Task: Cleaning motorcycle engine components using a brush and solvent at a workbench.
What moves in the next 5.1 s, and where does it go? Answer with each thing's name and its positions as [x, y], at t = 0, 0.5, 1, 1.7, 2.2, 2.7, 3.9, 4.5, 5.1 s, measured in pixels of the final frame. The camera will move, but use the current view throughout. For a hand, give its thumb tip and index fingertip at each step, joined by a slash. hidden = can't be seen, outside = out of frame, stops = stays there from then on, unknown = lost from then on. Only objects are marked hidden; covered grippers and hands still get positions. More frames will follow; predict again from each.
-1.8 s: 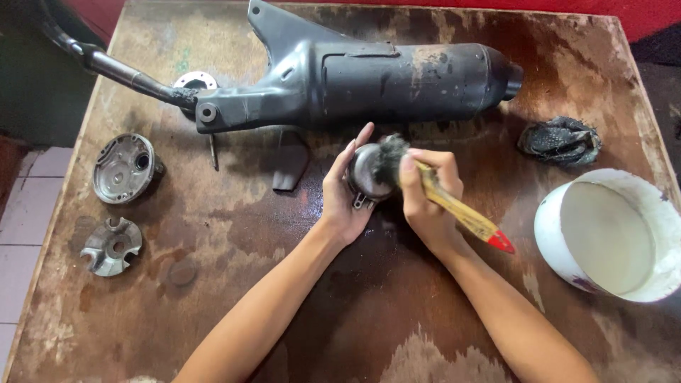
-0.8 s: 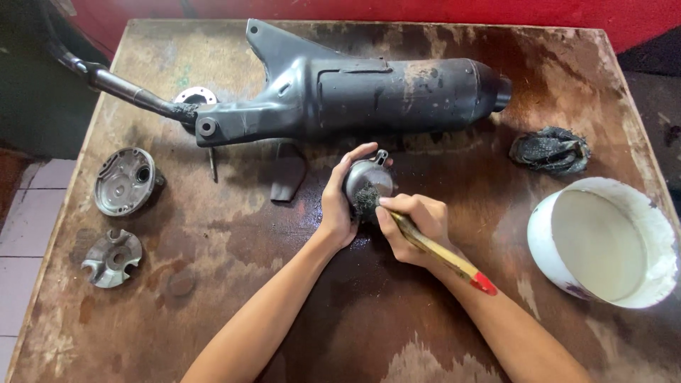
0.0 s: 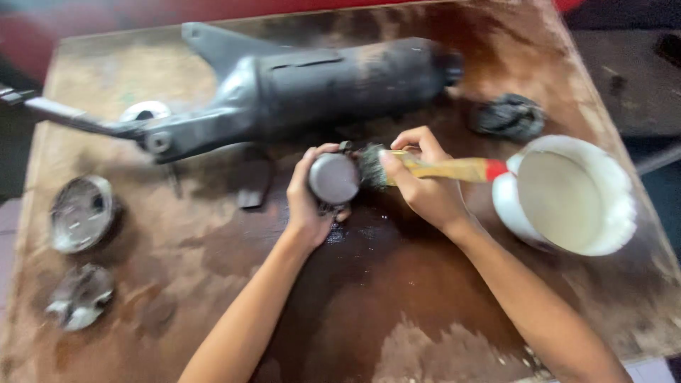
wooden paintbrush with red tip: [431, 168] [588, 169] [477, 146] [397, 148] [411, 169] [399, 188] [394, 215] [394, 211] [406, 184]
left hand: [307, 150]/[337, 147] [310, 146]/[335, 144] [307, 147]/[337, 141] [310, 149]/[337, 137] [314, 150]/[343, 141] [299, 154]/[325, 146] [293, 152]/[334, 136] [293, 156]/[334, 133] [319, 159]/[331, 130]
right hand: [385, 155]/[397, 148] [553, 167]/[568, 170] [427, 136]/[432, 139] [347, 148]/[347, 143] [358, 159]/[362, 155] [349, 170]/[350, 170] [348, 180]/[346, 176] [347, 181]/[345, 179] [358, 170]/[354, 166]

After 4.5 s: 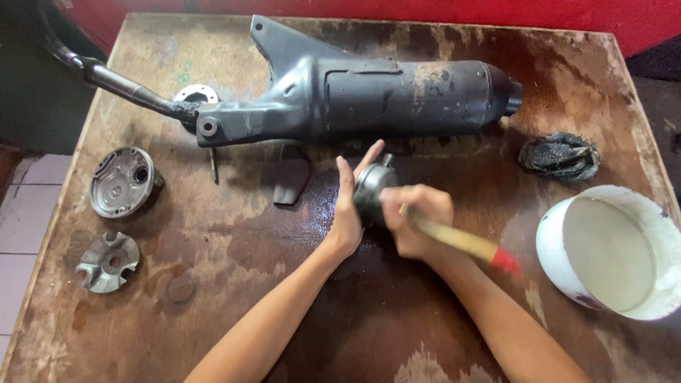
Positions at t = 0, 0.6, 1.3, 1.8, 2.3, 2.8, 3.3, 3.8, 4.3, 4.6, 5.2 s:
round metal starter motor: [373, 188] [379, 186] [376, 189] [362, 186] [358, 186] [357, 183] [365, 188] [370, 192] [363, 186] [369, 188] [373, 190]
wooden paintbrush with red tip: [436, 231] [453, 205] [437, 233] [425, 239] [434, 233] [436, 226] [441, 212] [452, 199] [453, 198] [455, 198] [450, 202]
left hand: [339, 159]/[381, 141] [365, 165]/[378, 137] [355, 164]/[372, 139] [331, 157]/[365, 154] [333, 159]/[362, 154] [333, 158]/[364, 152] [343, 155]/[378, 156] [347, 158]/[385, 158] [339, 155]/[374, 153] [344, 158]/[381, 157] [350, 160]/[390, 148]
right hand: [392, 192]/[391, 190] [404, 182]/[401, 178] [402, 185]/[399, 184] [385, 200]/[382, 193] [400, 185]/[403, 185] [400, 182]/[407, 179] [402, 181]/[399, 177] [405, 181]/[400, 182] [404, 178]/[401, 177] [404, 184]/[398, 179] [401, 181]/[397, 173]

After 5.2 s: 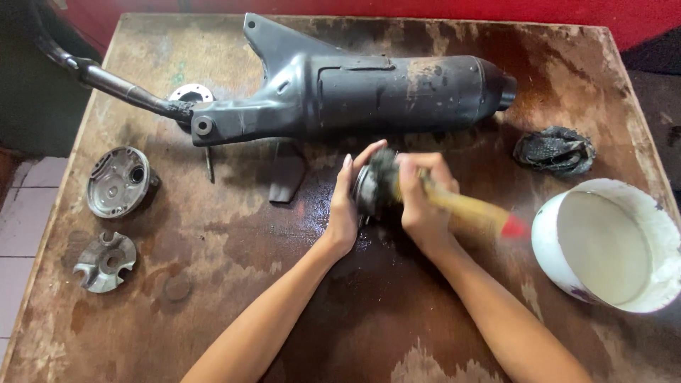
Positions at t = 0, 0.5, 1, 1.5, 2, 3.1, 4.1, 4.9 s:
round metal starter motor: [369, 188] [369, 188] [360, 181] [360, 183] [351, 182] [368, 192] stops
wooden paintbrush with red tip: [445, 199] [453, 191] [429, 217] [413, 248] [433, 228] [436, 223] [431, 227] [429, 233]
left hand: [346, 159]/[385, 146] [349, 160]/[382, 142] [331, 154]/[361, 138] [326, 151]/[359, 151] [327, 154]/[356, 153] [347, 157]/[375, 166] [346, 160]/[382, 159] [341, 161]/[380, 155]
right hand: [396, 179]/[392, 171] [404, 173]/[397, 174] [379, 191]/[379, 185] [370, 206]/[381, 204] [394, 187]/[401, 187] [396, 185]/[395, 184] [384, 194]/[383, 189] [394, 189]/[396, 184]

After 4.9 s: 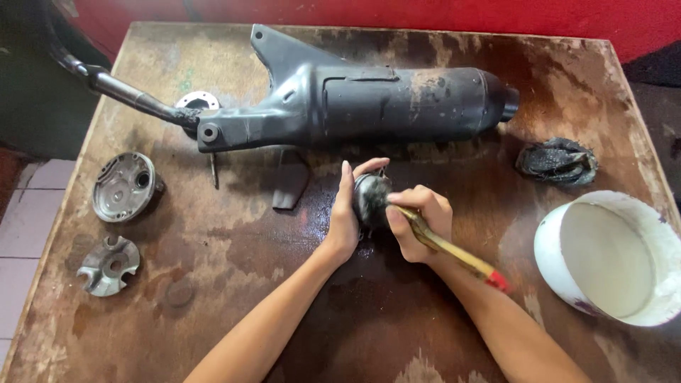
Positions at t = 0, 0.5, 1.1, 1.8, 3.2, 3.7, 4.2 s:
round metal starter motor: [371, 198] [364, 190] [354, 186] [353, 182] [379, 187] [376, 204] [371, 196]
wooden paintbrush with red tip: [432, 238] [441, 225] [432, 229] [447, 218] [436, 240] [448, 252] [447, 232]
left hand: [344, 164]/[384, 160] [338, 156]/[372, 152] [333, 156]/[363, 146] [333, 160]/[360, 146] [363, 164]/[383, 144] [374, 163]/[386, 169] [362, 154]/[363, 147]
right hand: [397, 194]/[399, 188] [396, 186]/[398, 184] [389, 191]/[389, 186] [397, 188]/[400, 185] [390, 209]/[394, 208] [402, 201]/[401, 195] [403, 197]/[403, 197]

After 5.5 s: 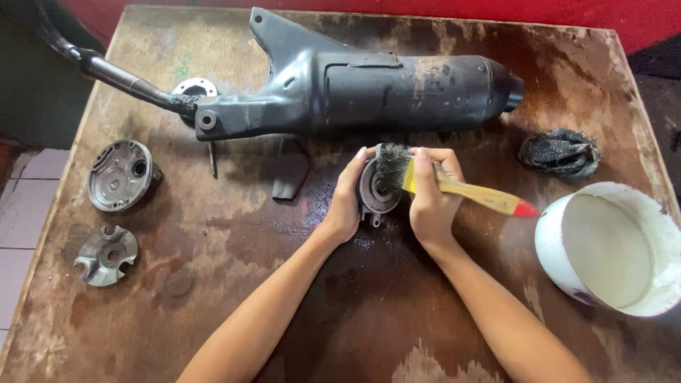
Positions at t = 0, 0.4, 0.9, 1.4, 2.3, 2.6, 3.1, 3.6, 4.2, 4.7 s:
round metal starter motor: [378, 187] [373, 186] [366, 178] [364, 177] [367, 180] [369, 181] [374, 188] [369, 185] [352, 175] [367, 185]
wooden paintbrush with red tip: [451, 186] [434, 217] [435, 167] [425, 197] [430, 189] [431, 200] [437, 193] [439, 195] [440, 206] [442, 197]
left hand: [360, 150]/[389, 151] [354, 153]/[382, 158] [372, 156]/[373, 147] [332, 140]/[377, 148] [345, 153]/[376, 152] [348, 153]/[377, 152] [356, 158]/[383, 159] [347, 155]/[377, 154] [329, 150]/[359, 147] [342, 155]/[374, 154]
right hand: [411, 167]/[407, 169] [401, 176]/[401, 178] [425, 161]/[425, 157] [418, 175]/[433, 179] [411, 173]/[422, 170] [424, 177]/[437, 183] [426, 175]/[440, 178] [419, 181]/[437, 182] [426, 189]/[440, 196] [435, 177]/[451, 181]

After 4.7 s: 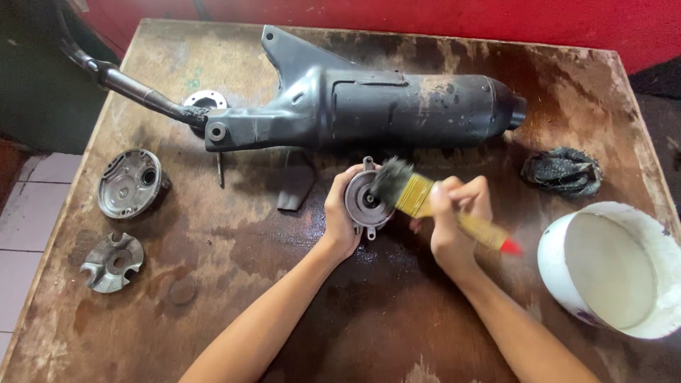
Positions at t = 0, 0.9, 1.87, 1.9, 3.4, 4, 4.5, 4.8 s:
wooden paintbrush with red tip: [443, 211] [428, 220] [448, 201] [439, 209] [429, 227] [450, 209] [624, 228] [652, 247]
right hand: [436, 191]/[452, 195] [404, 200]/[420, 183] [417, 192]/[440, 185] [417, 193]/[440, 187] [408, 206]/[431, 194] [418, 194]/[437, 186] [564, 203]/[591, 211] [608, 235]/[634, 240]

